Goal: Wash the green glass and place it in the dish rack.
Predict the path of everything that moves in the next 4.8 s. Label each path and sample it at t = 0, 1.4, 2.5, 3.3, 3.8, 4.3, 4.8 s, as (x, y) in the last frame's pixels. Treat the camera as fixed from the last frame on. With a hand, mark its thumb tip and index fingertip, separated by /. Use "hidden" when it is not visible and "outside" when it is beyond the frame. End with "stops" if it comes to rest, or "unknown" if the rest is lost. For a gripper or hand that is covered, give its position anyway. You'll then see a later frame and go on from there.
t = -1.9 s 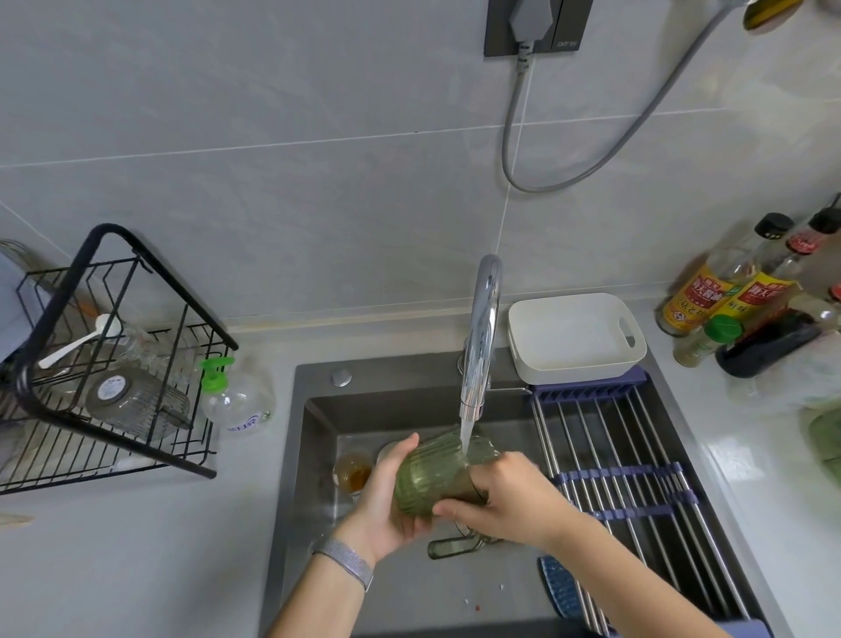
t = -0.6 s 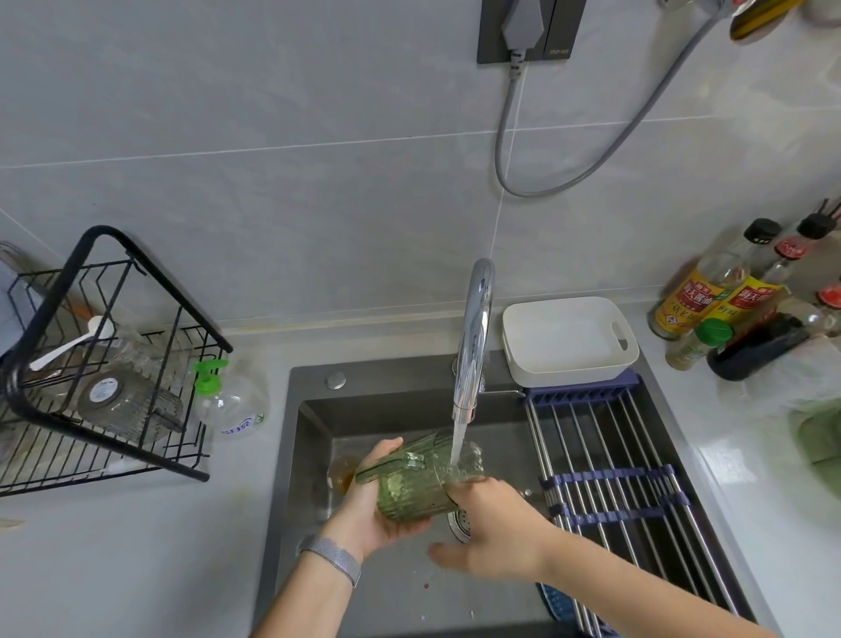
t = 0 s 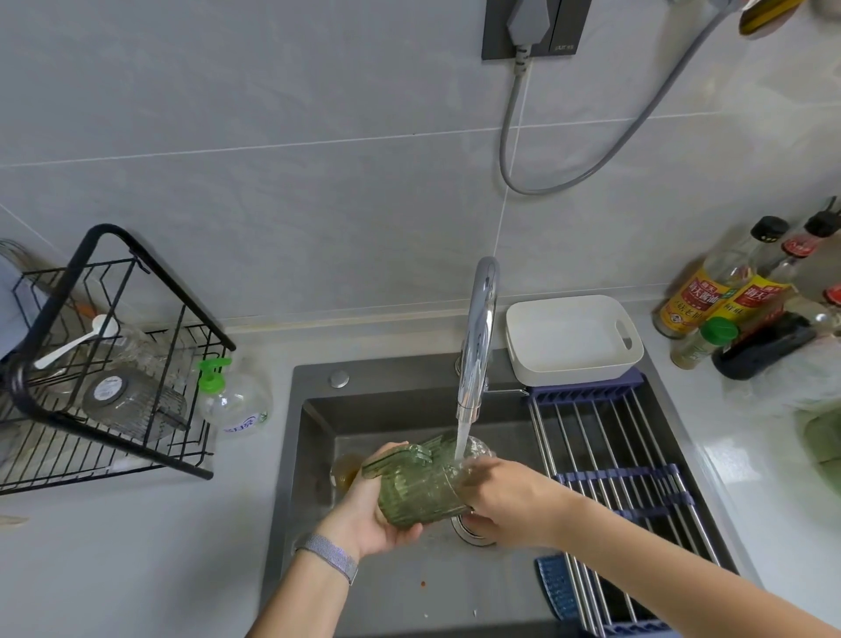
green ribbed glass mug: (430, 483) (424, 471) (432, 485) (439, 491) (439, 495) (429, 513) (429, 522)
left hand: (420, 451)/(437, 482) (409, 434)/(429, 457) (404, 457)/(436, 478) (411, 466)/(441, 478) (410, 466)/(445, 486) (402, 479)/(428, 502) (409, 481)/(431, 511)
right hand: (480, 529)/(476, 508) (457, 526)/(447, 497) (463, 475)/(461, 474) (426, 510)/(461, 464) (418, 519)/(454, 462) (451, 487)/(444, 478) (453, 511)/(448, 501)

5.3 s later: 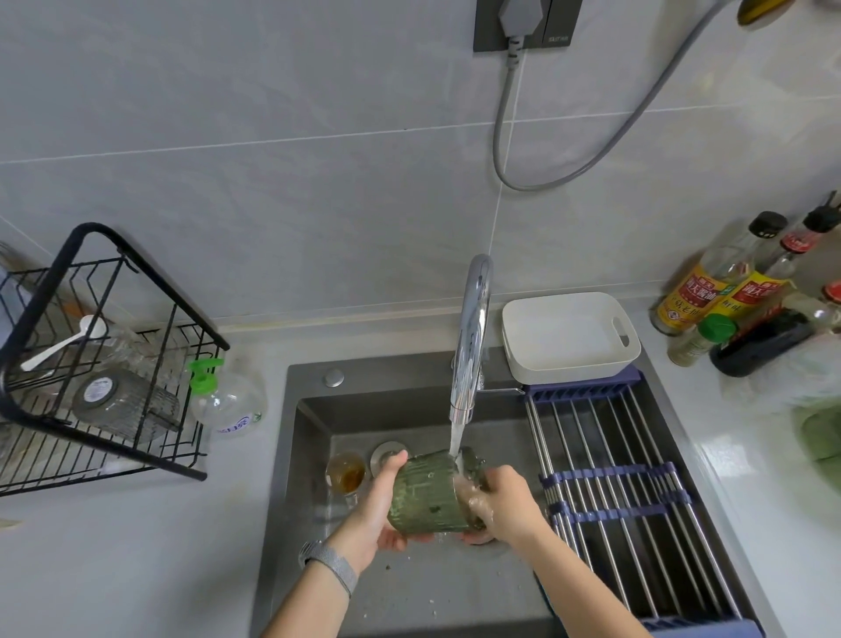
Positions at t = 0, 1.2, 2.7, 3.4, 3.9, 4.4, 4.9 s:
green ribbed glass mug: (436, 493) (431, 529) (430, 498) (445, 455) (468, 476) stops
left hand: (408, 452)/(432, 486) (404, 483)/(432, 489) (416, 469)/(430, 474) (457, 464)/(418, 422) (441, 455)/(432, 439) (466, 451)/(428, 423) (462, 437)/(425, 414)
right hand: (448, 482)/(466, 505) (454, 515)/(444, 503) (455, 488)/(460, 502) (484, 438)/(428, 460) (483, 448)/(444, 459) (475, 454)/(438, 467) (457, 448)/(457, 458)

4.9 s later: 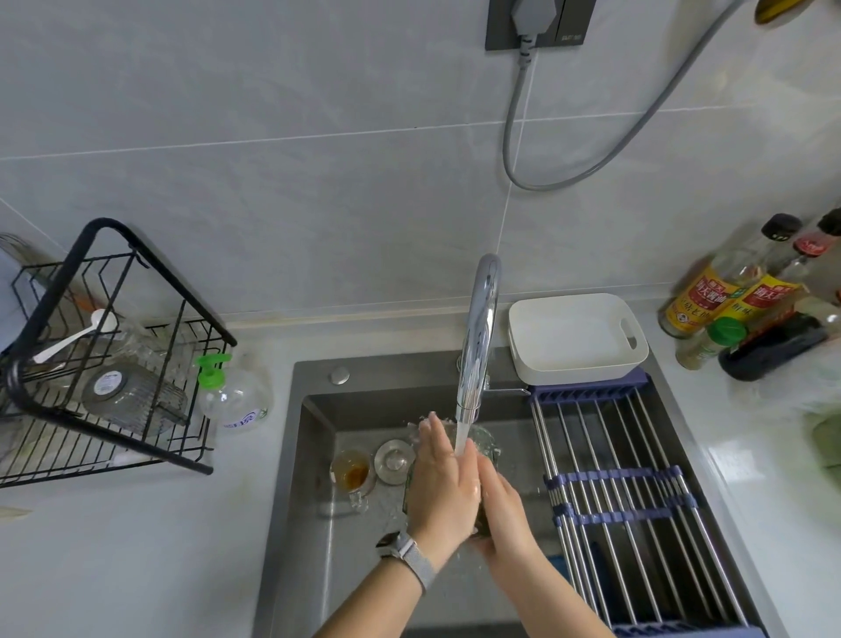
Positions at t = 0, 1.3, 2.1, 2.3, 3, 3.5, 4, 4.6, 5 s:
green ribbed glass mug: (468, 476) (464, 478) (471, 483) (467, 484) (469, 485) (457, 492) (453, 485) (453, 476) (458, 480)
left hand: (468, 437)/(431, 413) (425, 462)/(435, 448) (454, 436)/(447, 428) (488, 467)/(444, 431) (445, 435)/(446, 446) (464, 433)/(459, 439) (436, 425)/(449, 454) (416, 437)/(427, 432) (431, 426)/(437, 420)
right hand: (462, 448)/(462, 458) (448, 476)/(467, 449) (505, 450)/(454, 465) (504, 448)/(464, 467) (471, 454)/(449, 468) (487, 457)/(465, 476) (461, 449)/(467, 442) (484, 430)/(459, 455) (481, 428)/(452, 445)

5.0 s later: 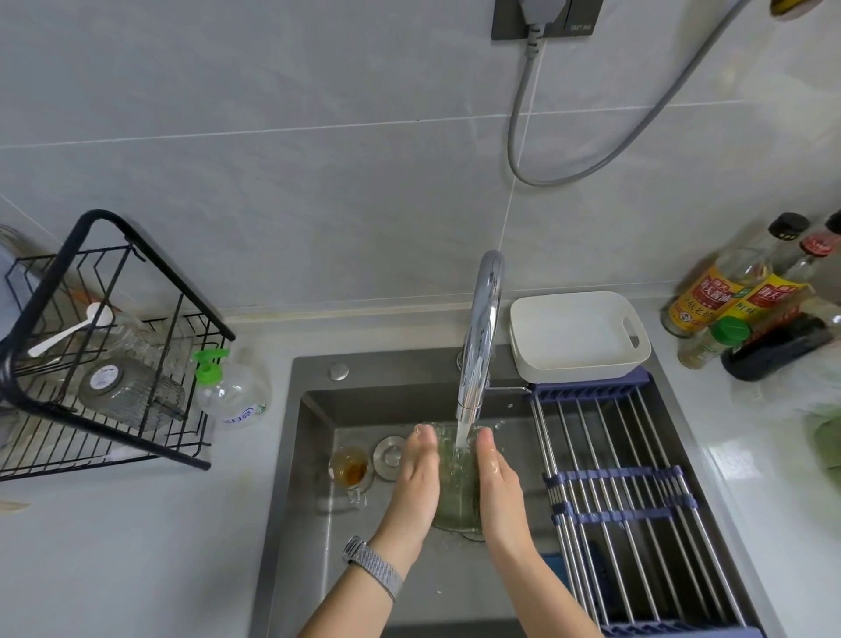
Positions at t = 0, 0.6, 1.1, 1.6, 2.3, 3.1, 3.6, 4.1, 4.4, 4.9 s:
green ribbed glass mug: (457, 479) (467, 489) (457, 486) (454, 482) (463, 481) (436, 473) (431, 470) (433, 480) (433, 487) (481, 509)
left hand: (431, 424)/(437, 418) (438, 429)/(458, 436) (459, 436)/(441, 431) (483, 466)/(434, 420) (458, 463)/(444, 424) (461, 513)/(425, 427) (457, 504)/(418, 420) (451, 485)/(412, 431) (436, 470)/(434, 456) (401, 527)/(405, 519)
right hand: (482, 427)/(451, 443) (510, 455)/(468, 474) (485, 446)/(452, 454) (485, 446)/(443, 452) (482, 456)/(456, 454) (536, 395)/(523, 394) (553, 391)/(525, 376) (457, 461)/(441, 448) (440, 509)/(454, 461) (474, 516)/(508, 476)

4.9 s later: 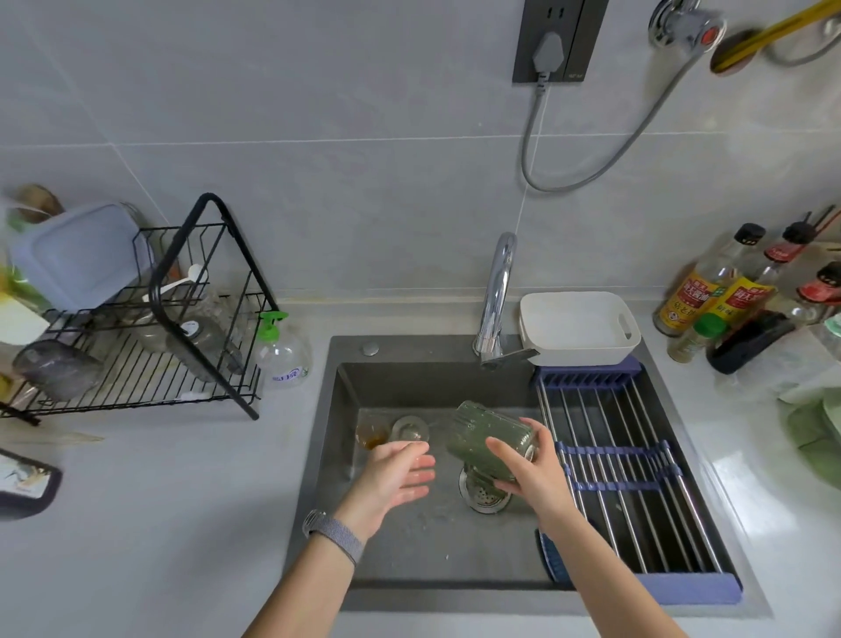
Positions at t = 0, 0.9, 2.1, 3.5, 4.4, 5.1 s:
green ribbed glass mug: (491, 441) (456, 446) (221, 437) (139, 351) (142, 357) (142, 357)
left hand: (426, 445)/(428, 447) (414, 482)/(422, 483) (194, 458)/(217, 440) (154, 362)/(123, 335) (104, 365)/(93, 357) (67, 365)/(1, 367)
right hand: (486, 442)/(514, 419) (446, 460)/(478, 417) (201, 482)/(222, 488) (258, 445)/(258, 441) (178, 419)/(178, 414) (134, 408)/(134, 389)

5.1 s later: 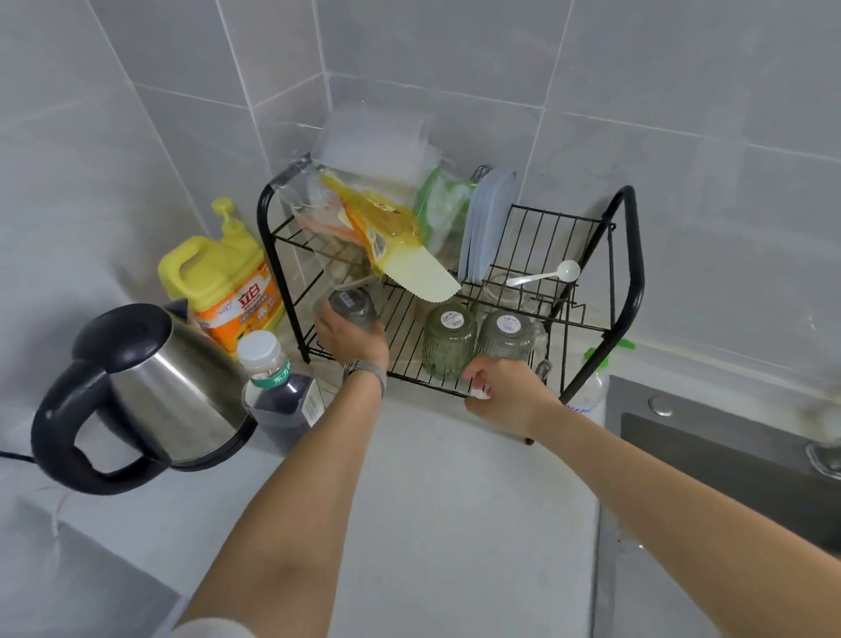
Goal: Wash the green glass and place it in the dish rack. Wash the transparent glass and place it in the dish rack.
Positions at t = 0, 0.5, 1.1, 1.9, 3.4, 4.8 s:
small transparent glass cup: (633, 508) (633, 508) (633, 508) (633, 508) (633, 508) outside
dark gray cup: (352, 310) (360, 296) (374, 294) (392, 291) stops
left hand: (379, 320)/(325, 303) (387, 302)/(348, 296) (396, 288)/(380, 283) (489, 432)/(487, 397) (684, 610)/(680, 580) outside/(758, 549)
right hand: (468, 398)/(462, 375) (476, 403)/(473, 382) (477, 401)/(469, 379) (544, 478)/(536, 456) (659, 553)/(644, 541) outside

